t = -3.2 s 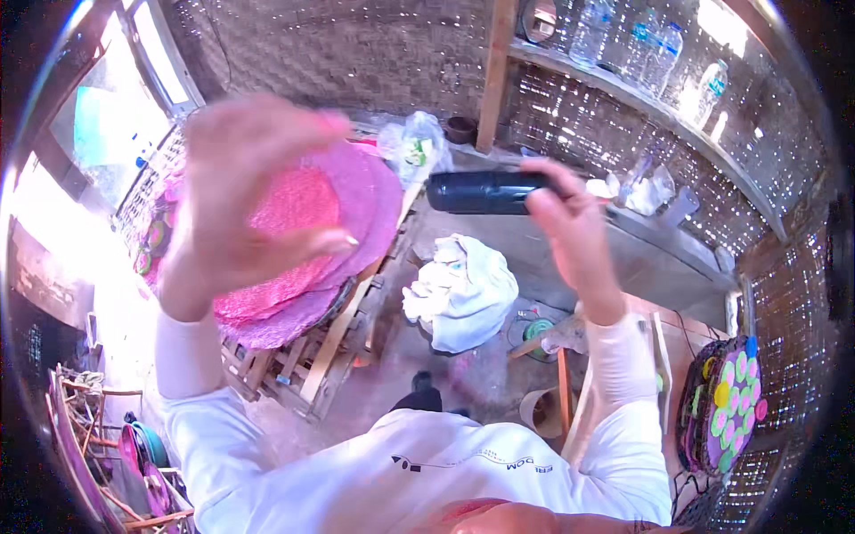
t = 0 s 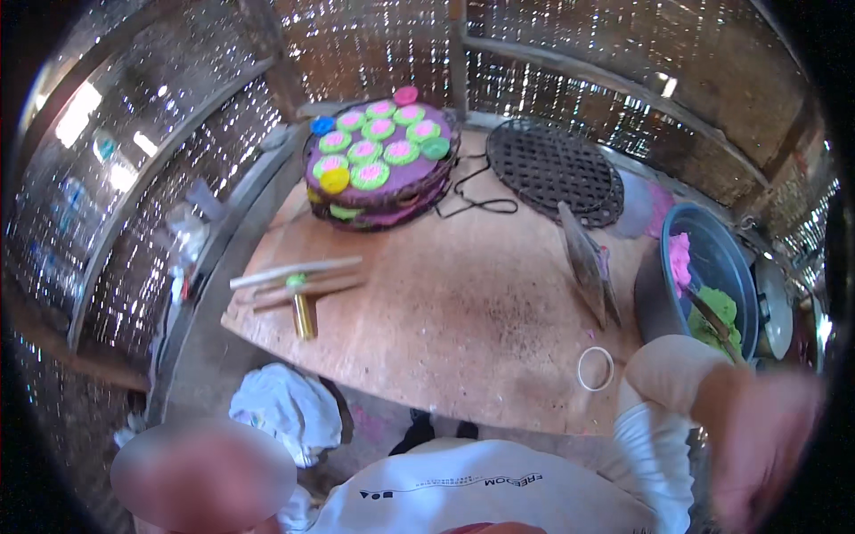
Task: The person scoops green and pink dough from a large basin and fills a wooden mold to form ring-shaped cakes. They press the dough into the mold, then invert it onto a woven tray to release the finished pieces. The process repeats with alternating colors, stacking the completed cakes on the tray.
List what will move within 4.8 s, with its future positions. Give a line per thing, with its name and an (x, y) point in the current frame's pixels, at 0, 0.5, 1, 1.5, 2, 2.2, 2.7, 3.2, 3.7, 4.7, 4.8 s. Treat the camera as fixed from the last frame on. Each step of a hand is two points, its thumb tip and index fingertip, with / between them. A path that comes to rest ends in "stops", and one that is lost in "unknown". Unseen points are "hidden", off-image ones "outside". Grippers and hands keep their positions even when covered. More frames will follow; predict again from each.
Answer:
round woven bamboo tray: (554, 174) (556, 174) (570, 181) (468, 316) (477, 336) stops
round red mesh liner: outside outside outside outside outside outside outside (187, 437) (469, 327) (475, 335) (475, 335)
white ring mold: (596, 368) (596, 368) (596, 368) (596, 368) (596, 368) (596, 368) (596, 368) (596, 368) (570, 362) (510, 346) (451, 347)
wooden press mold with brass barrel: (302, 294) (302, 294) (302, 294) (302, 294) (302, 294) (302, 294) (302, 294) (302, 294) (302, 294) (269, 282) (279, 293)
wooden plunger with white piston: (295, 272) (295, 272) (295, 272) (295, 272) (295, 272) (295, 272) (295, 272) (295, 272) (295, 272) (255, 265) (268, 272)
left hand: (278, 511)/(229, 484) (414, 354)/(416, 327) (414, 363)/(416, 342) (323, 405)/(303, 395) outside outside outside unknown
right hand: (783, 377)/(804, 340) (535, 180)/(544, 183) (561, 145)/(573, 152) (525, 374)/(536, 362) (473, 388)/(472, 375) (294, 526)/(280, 516) (199, 529)/(195, 518) (192, 407)/(197, 388) (543, 290)/(547, 284) (520, 378)/(517, 373) (474, 376)/(469, 369)

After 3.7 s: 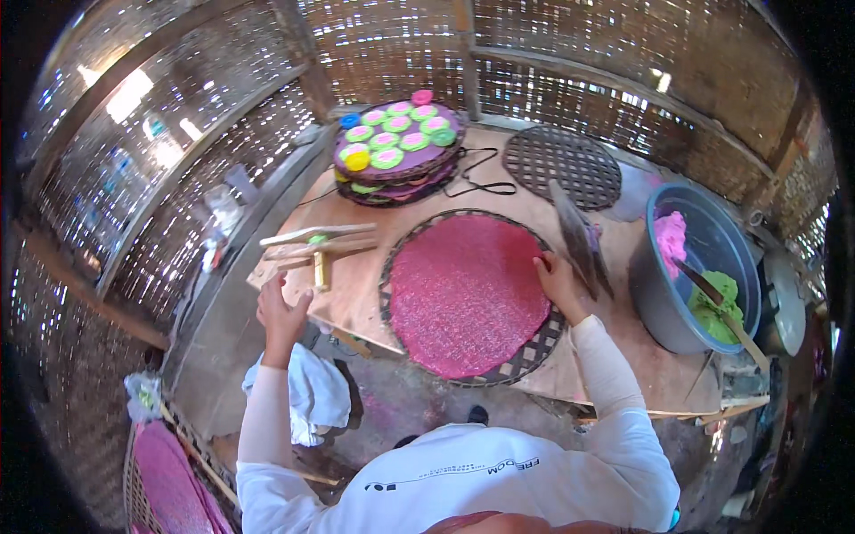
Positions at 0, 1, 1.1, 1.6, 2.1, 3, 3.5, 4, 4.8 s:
white ring mold: (557, 323) (501, 302) (447, 302) (429, 298) stops
wooden press mold with brass barrel: (319, 254) (292, 241) (300, 247) (396, 253) (423, 272) (424, 289) (433, 279) (417, 292) (379, 251)
wooden plunger with white piston: (318, 234) (282, 225) (293, 228) (421, 236) (439, 254) (437, 276) (444, 265) (427, 278) (378, 218)
left hand: (306, 297)/(281, 277) (310, 243)/(306, 238) (326, 245)/(323, 235) (402, 268)/(411, 222) (347, 175)/(359, 189) (365, 206)/(369, 226) (365, 200)/(364, 223) (352, 211)/(352, 231) (395, 245)/(391, 224)
right hand: (535, 257)/(540, 254) (509, 330)/(507, 326) (466, 327)/(462, 321) (443, 294)/(443, 298) (474, 266)/(474, 312) (460, 284)/(493, 324) (459, 280)/(505, 301) (445, 291)/(493, 321) (443, 298)/(444, 265)

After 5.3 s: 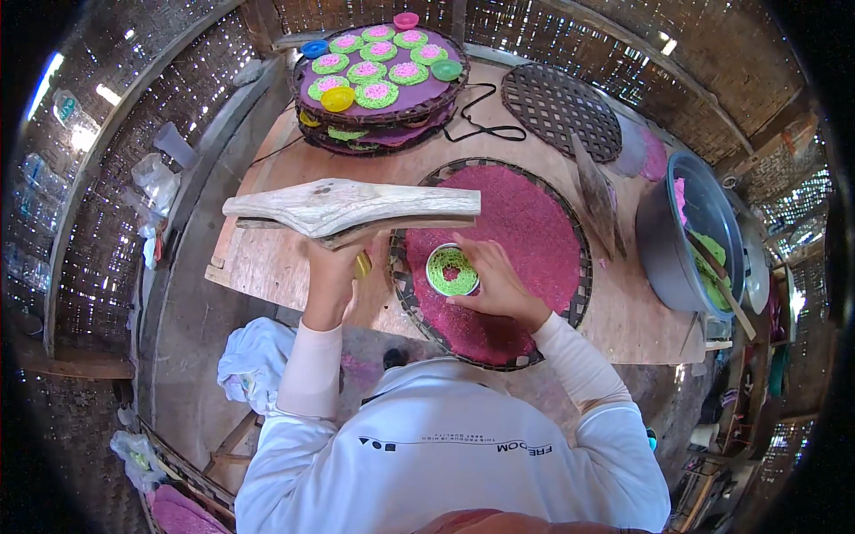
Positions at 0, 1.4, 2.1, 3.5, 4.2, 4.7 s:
white ring mold: (453, 271) hidden (480, 319) stops
wooden press mold with brass barrel: (341, 238) (479, 296) (553, 263) (659, 218) (695, 218) (689, 238)
wooden plunger with white piston: (337, 204) (580, 332) (633, 205) (658, 158) (695, 172) (697, 198)
wooden spatula with green-coated blade: (736, 308) (736, 308) (736, 308) (727, 275) (746, 285) (745, 312)
left hand: (367, 235)/(359, 216) (454, 310)/(492, 287) (609, 231)/(582, 194) (659, 181)/(656, 155) (695, 201)/(695, 172) (693, 215)/(693, 194)
right hand: (455, 300)/(459, 234) (566, 328)/(595, 297) (658, 256)/(654, 236) (722, 288)/(722, 281) (727, 283)/(727, 285) (733, 312)/(732, 314)

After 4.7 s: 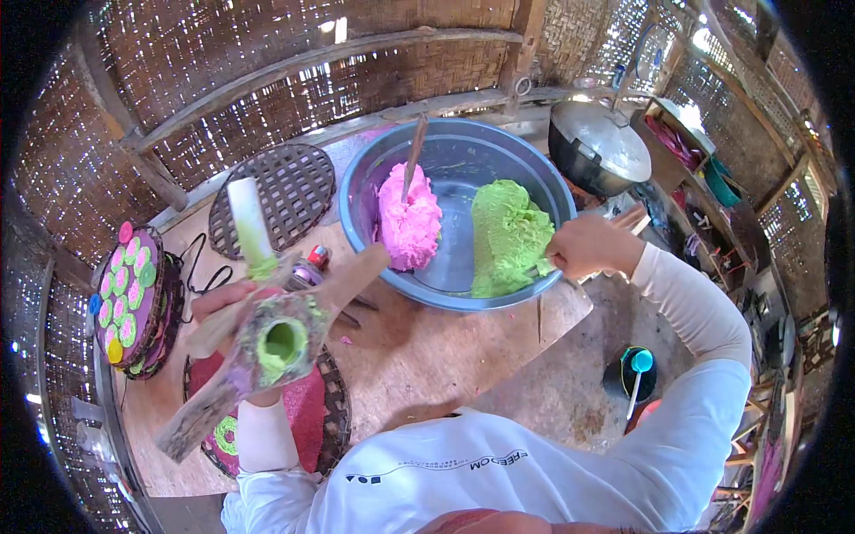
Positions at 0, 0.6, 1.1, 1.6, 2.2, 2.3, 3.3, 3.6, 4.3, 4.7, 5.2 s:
wooden press mold with brass barrel: (281, 342) (295, 282) (300, 297) (234, 289) (251, 279) (250, 280) (174, 437) (175, 442) (253, 482) (196, 473) (238, 473)
wooden plunger with white piston: (265, 280) (268, 240) (233, 266) (180, 280) (198, 272) (195, 274) (306, 454) (312, 408) (223, 483) (181, 446) (228, 454)
wooden spatula with green-coated blade: (577, 254) (428, 315) (411, 301) (311, 306) (341, 318) (343, 324) (568, 226) stops
left hand: (273, 307)/(245, 292) (332, 285)/(261, 255) (298, 296)/(275, 269) (253, 272)/(195, 282) (254, 275)/(223, 263) (253, 277)/(222, 263) (211, 469)/(184, 434) (201, 439)/(182, 425) (272, 480)/(239, 456) (135, 474)/(115, 423) (159, 466)/(167, 466)
right hand: (567, 260)/(570, 259) (440, 292)/(446, 320) (349, 314)/(361, 302) (353, 299)/(360, 292) (359, 312)/(360, 305) (363, 321)/(364, 314) (330, 415)/(284, 459) (323, 396)/(278, 386) (257, 516)/(197, 449) (213, 440)/(248, 453) (247, 432)/(289, 444)

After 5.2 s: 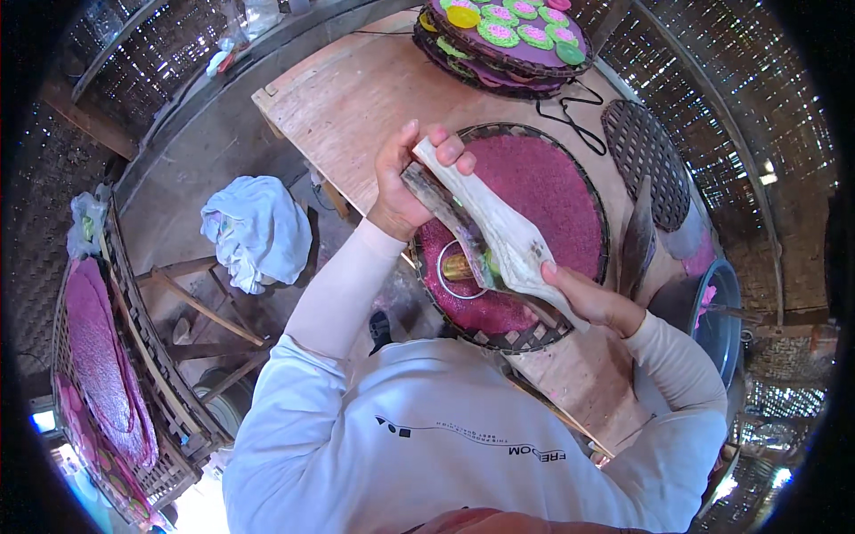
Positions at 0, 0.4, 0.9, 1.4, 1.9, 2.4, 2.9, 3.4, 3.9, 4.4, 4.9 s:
white ring mold: (464, 270) (464, 270) (464, 270) (464, 270) (464, 270) (465, 269) (524, 273) (516, 290) stops
wooden press mold with brass barrel: (481, 262) (472, 265) (492, 255) (455, 264) (512, 238) (421, 206) (404, 199) (517, 236) (543, 307) (575, 323) (543, 249)
wooden plunger with white piston: (512, 244) (501, 254) (521, 245) (479, 252) (547, 226) (427, 156) (409, 156) (553, 247) (657, 330) (724, 368) (657, 209)
left hand: (406, 121)/(428, 141) (400, 139)/(411, 159) (418, 137)/(422, 160) (378, 145)/(380, 169) (514, 245)/(523, 182) (459, 209)/(444, 165) (447, 200)/(433, 166) (550, 269)/(575, 247) (523, 324)/(556, 295) (573, 359)/(603, 315) (617, 197)/(620, 167)
right hand: (542, 260)/(521, 300) (529, 271)/(527, 315) (542, 266)/(562, 303) (507, 271)/(531, 310) (573, 265)/(553, 296) (458, 299)/(486, 238) (507, 301)/(550, 239) (680, 249)/(654, 235) (638, 332)/(681, 280) (773, 379)/(775, 379) (708, 378)/(714, 378)

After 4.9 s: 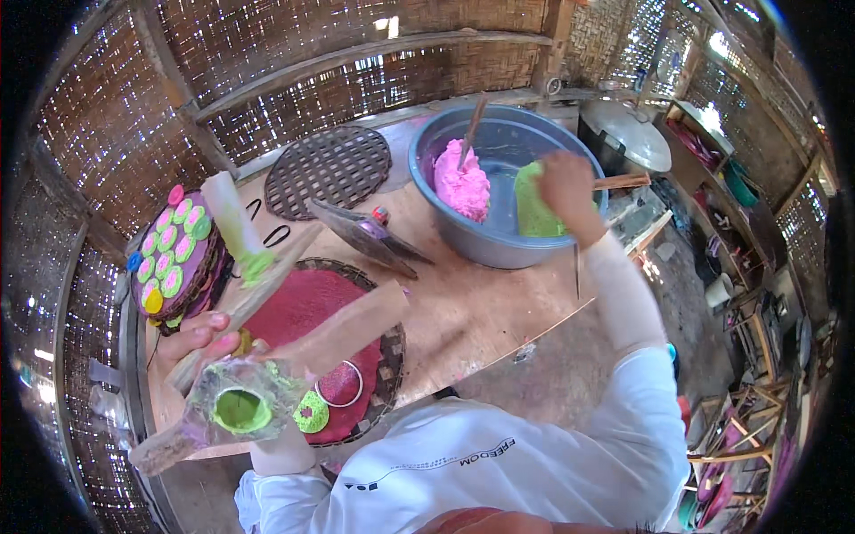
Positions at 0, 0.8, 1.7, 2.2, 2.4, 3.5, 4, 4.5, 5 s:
wooden press mold with brass barrel: (240, 406) (341, 279) (282, 259) (193, 282) (156, 308) (324, 392) (344, 385) (317, 300) (302, 302)
wooden plunger with white piston: (261, 280) (277, 246) (229, 261) (250, 289) (290, 305) (293, 362) (321, 356) (347, 267) (321, 273)
wooden spatula with green-coated blade: (604, 183) (474, 246) (373, 288) (550, 210) (594, 220) (572, 226) stops
left hand: (225, 337)/(216, 316) (351, 273)/(325, 256) (306, 248)/(240, 256) (229, 275)/(200, 251) (192, 303)/(186, 275) (346, 403)/(316, 356) (364, 395)/(344, 368) (283, 443)/(266, 447) (290, 445)/(277, 438)
right hand: (533, 181)/(539, 170) (489, 248)/(485, 241) (400, 287)/(392, 259) (556, 214)/(562, 211) (541, 195)/(544, 194) (350, 408)/(277, 318) (358, 404)/(313, 326) (390, 352)/(366, 330) (372, 335)/(349, 316)

